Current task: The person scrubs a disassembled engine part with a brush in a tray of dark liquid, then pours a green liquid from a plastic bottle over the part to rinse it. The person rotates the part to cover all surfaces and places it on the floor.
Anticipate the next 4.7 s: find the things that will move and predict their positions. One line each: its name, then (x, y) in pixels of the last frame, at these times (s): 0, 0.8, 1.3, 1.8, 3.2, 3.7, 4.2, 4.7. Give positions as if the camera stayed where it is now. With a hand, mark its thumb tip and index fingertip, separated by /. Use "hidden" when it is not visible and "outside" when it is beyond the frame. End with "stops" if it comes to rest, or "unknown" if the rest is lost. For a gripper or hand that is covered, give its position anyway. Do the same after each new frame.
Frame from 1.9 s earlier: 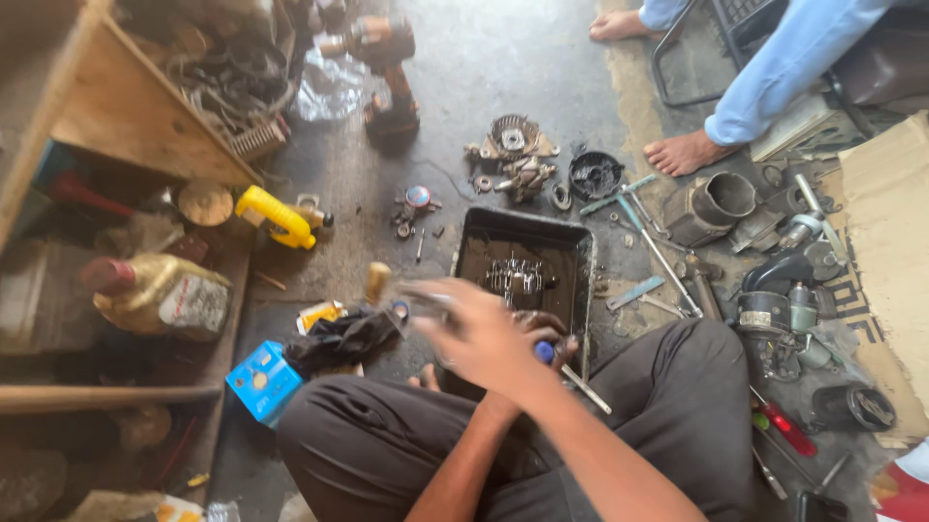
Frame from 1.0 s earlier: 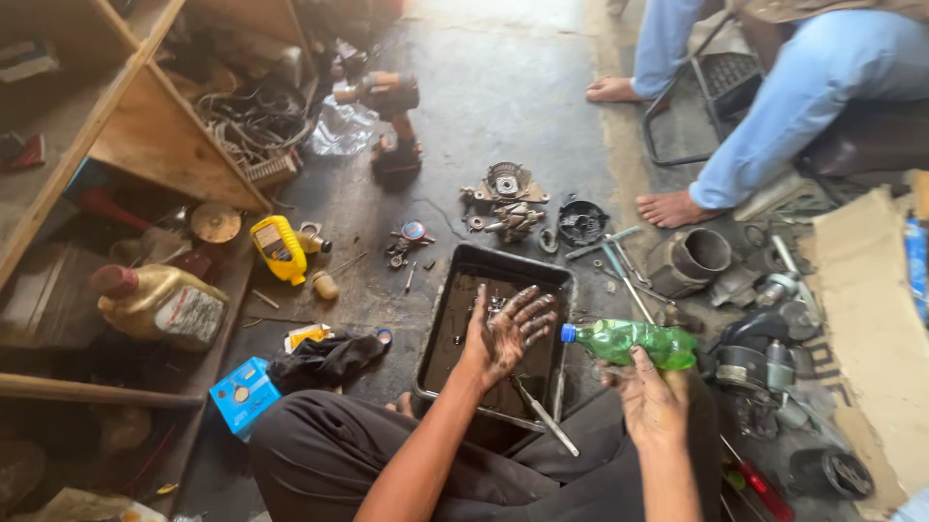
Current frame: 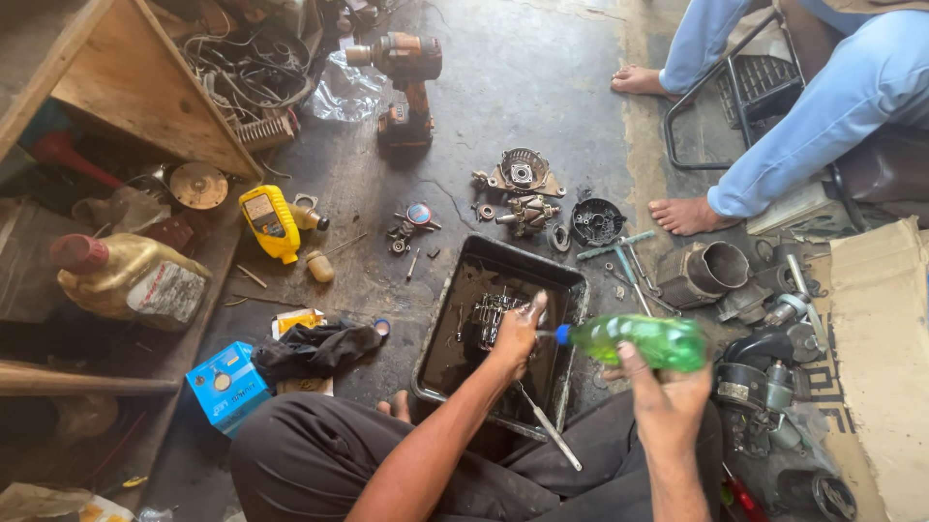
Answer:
green plastic bottle with blue cap: (639, 342) (634, 352) (642, 354) (633, 344) (610, 319) (616, 330) (625, 328) (623, 333)
left hand: (542, 296)/(543, 320) (514, 285)/(524, 316) (535, 299)/(555, 307) (558, 350)/(536, 295) (551, 343)/(530, 293) (536, 329)/(526, 289) (526, 331)/(530, 316) (484, 338)/(491, 342)
right hand: (625, 348)/(649, 323) (628, 357)/(656, 333) (638, 355)/(666, 336) (624, 346)/(652, 322) (599, 324)/(627, 300) (612, 334)/(643, 309) (626, 330)/(644, 311) (613, 332)/(635, 318)

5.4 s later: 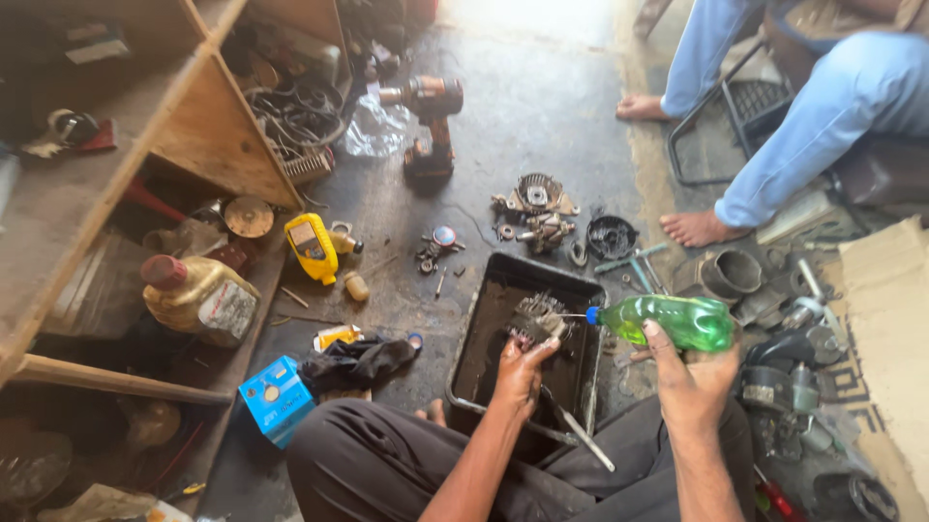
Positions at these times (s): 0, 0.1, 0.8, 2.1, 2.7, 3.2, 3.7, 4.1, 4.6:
green plastic bottle with blue cap: (665, 322) (664, 321) (653, 322) (659, 319) (678, 322) (672, 330) (678, 343) (676, 346) (666, 343)
alternator housing with copper stator windings: (537, 323) (537, 325) (546, 337) (555, 341) (561, 333) (561, 335) (551, 339) stops
left hand: (552, 344)/(543, 329) (549, 341)/(543, 328) (566, 343)/(557, 331) (535, 325)/(552, 328) (564, 345)/(559, 357) (569, 349)/(573, 343) (554, 329)/(556, 325) (531, 319)/(545, 319) (527, 319)/(545, 322)
right hand: (651, 328)/(688, 304) (650, 327)/(680, 303) (639, 330)/(675, 301) (642, 326)/(678, 299) (665, 328)/(707, 304) (657, 336)/(698, 310) (659, 346)/(700, 322) (664, 349)/(699, 327) (652, 347)/(691, 323)

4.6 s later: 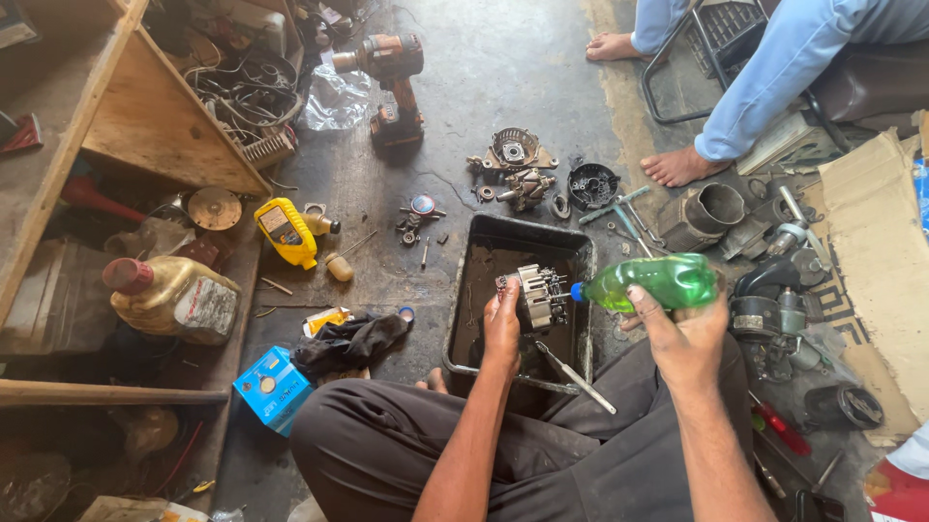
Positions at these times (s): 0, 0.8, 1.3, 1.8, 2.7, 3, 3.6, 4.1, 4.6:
green plastic bottle with blue cap: (650, 284) (660, 279) (660, 282) (661, 280) (668, 299) (656, 301) (658, 298) (659, 292) (647, 311)
left hand: (511, 282)/(529, 282) (485, 276)/(512, 281) (486, 275)/(514, 278) (486, 274)/(516, 278) (482, 275)/(509, 273) (480, 277)/(506, 272) (483, 276)/(510, 273) stops
right hand: (637, 290)/(673, 261) (644, 287)/(679, 258) (646, 284)/(689, 258) (645, 286)/(688, 259) (652, 304)/(693, 276) (645, 307)/(684, 280) (646, 303)/(688, 272) (643, 297)/(684, 270) (636, 316)/(675, 286)

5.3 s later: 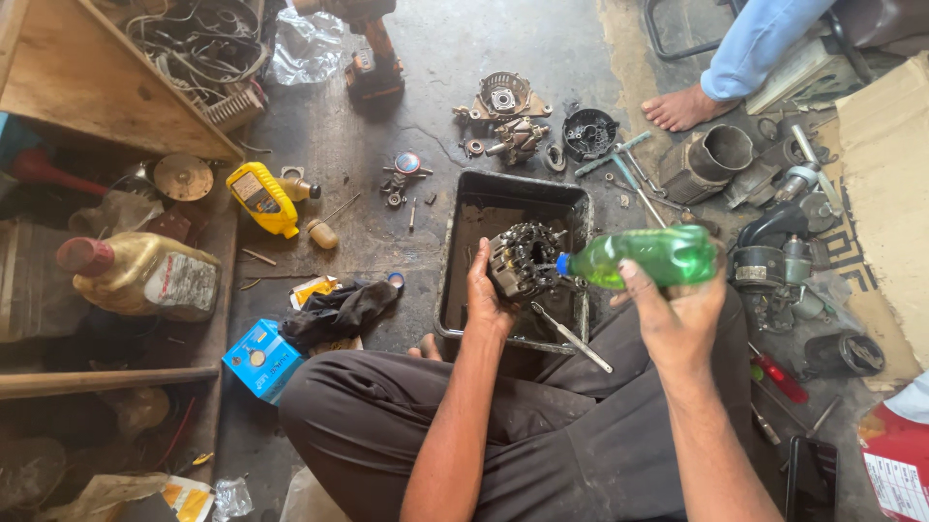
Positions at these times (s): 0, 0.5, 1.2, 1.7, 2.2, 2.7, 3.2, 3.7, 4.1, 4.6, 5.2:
green plastic bottle with blue cap: (640, 258) (664, 263) (664, 266) (665, 263) (672, 254) (670, 259) (662, 259) (664, 260) (669, 264) (670, 265) (652, 274)
alternator housing with copper stator windings: (523, 262) (521, 252) (522, 267) (514, 258) (533, 254) (519, 269) (525, 272) (542, 269) (537, 275) (546, 271) (531, 263)
left hand: (481, 240)/(508, 240) (521, 255)/(520, 244) (528, 267)/(522, 258) (524, 262)/(518, 257) (551, 277)/(537, 251) (547, 269)/(532, 265) (525, 263)/(532, 272) (542, 286)/(545, 262) (547, 284)/(545, 264) (545, 275)/(544, 253) (545, 266)/(533, 251)
right hand: (626, 267)/(669, 234) (652, 265)/(680, 241) (652, 268)/(695, 246) (651, 266)/(695, 242) (651, 256)/(701, 223) (652, 266)/(705, 232) (642, 267)/(697, 231) (643, 268)/(697, 232) (647, 269)/(700, 236) (655, 270)/(711, 243) (642, 281)/(689, 247)

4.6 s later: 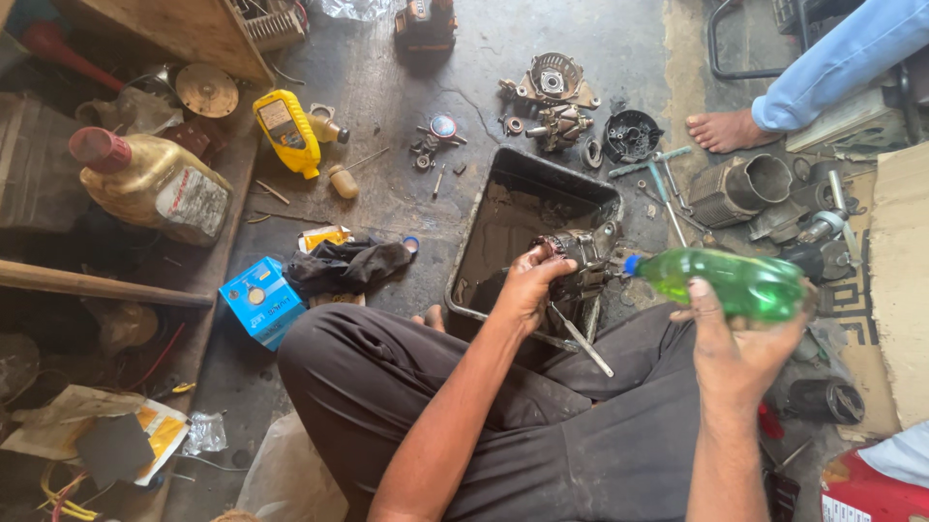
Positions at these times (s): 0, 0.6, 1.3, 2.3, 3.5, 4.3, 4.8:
green plastic bottle with blue cap: (717, 283) (696, 288) (695, 296) (706, 291) (706, 290) (699, 273) (692, 281)
alternator housing with copper stator windings: (570, 264) (557, 254) (552, 259) (558, 247) (556, 264) (564, 266) (564, 268)
left hand: (570, 268)/(571, 246) (572, 259)/(561, 241) (563, 251)/(557, 241) (573, 272)/(558, 241) (524, 230)/(545, 231) (535, 230)/(549, 237) (537, 233)/(552, 238)
right hand: (701, 284)/(765, 269) (684, 293)/(741, 268) (684, 296)/(742, 272) (689, 293)/(753, 275) (691, 294)/(741, 274) (681, 277)/(745, 257) (674, 285)/(731, 257)

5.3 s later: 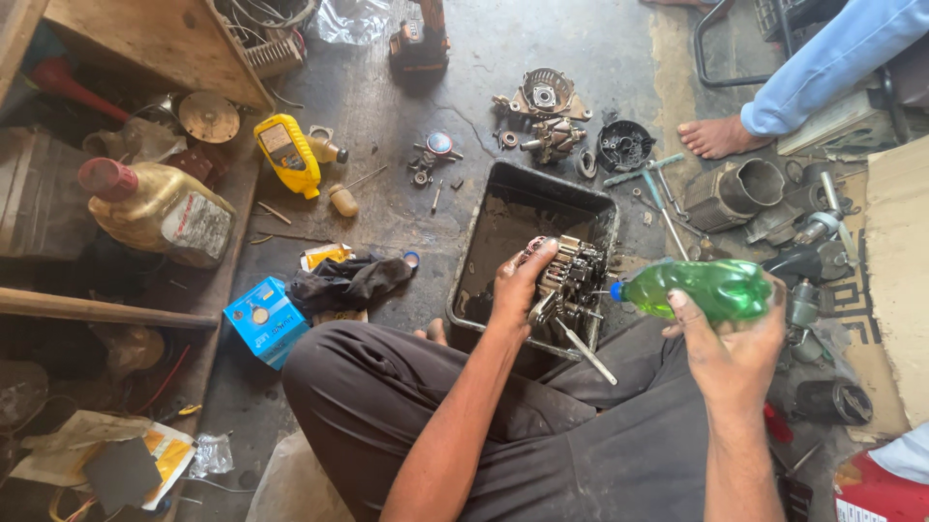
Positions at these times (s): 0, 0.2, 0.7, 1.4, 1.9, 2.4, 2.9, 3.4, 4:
green plastic bottle with blue cap: (695, 291) (693, 302) (695, 301) (686, 301) (688, 302) (703, 301) (735, 290) (746, 283) (731, 287)
alternator housing with copper stator windings: (565, 276) (562, 273) (559, 272) (556, 270) (555, 269) (552, 269) (559, 261) (606, 276) (608, 274)
left hand: (550, 246)/(557, 247) (546, 243)/(556, 243) (526, 243)/(543, 247) (520, 246)/(541, 247) (517, 249)/(540, 247) (513, 251)/(538, 249) (574, 298)/(578, 272) (600, 327)/(604, 300) (597, 320)/(601, 302)
right hand: (681, 297)/(733, 267) (680, 307)/(726, 281) (683, 307)/(739, 284) (676, 304)/(723, 279) (677, 305)/(723, 281) (692, 303)/(738, 278) (724, 292)/(769, 276) (723, 283)/(790, 271) (706, 290)/(774, 274)

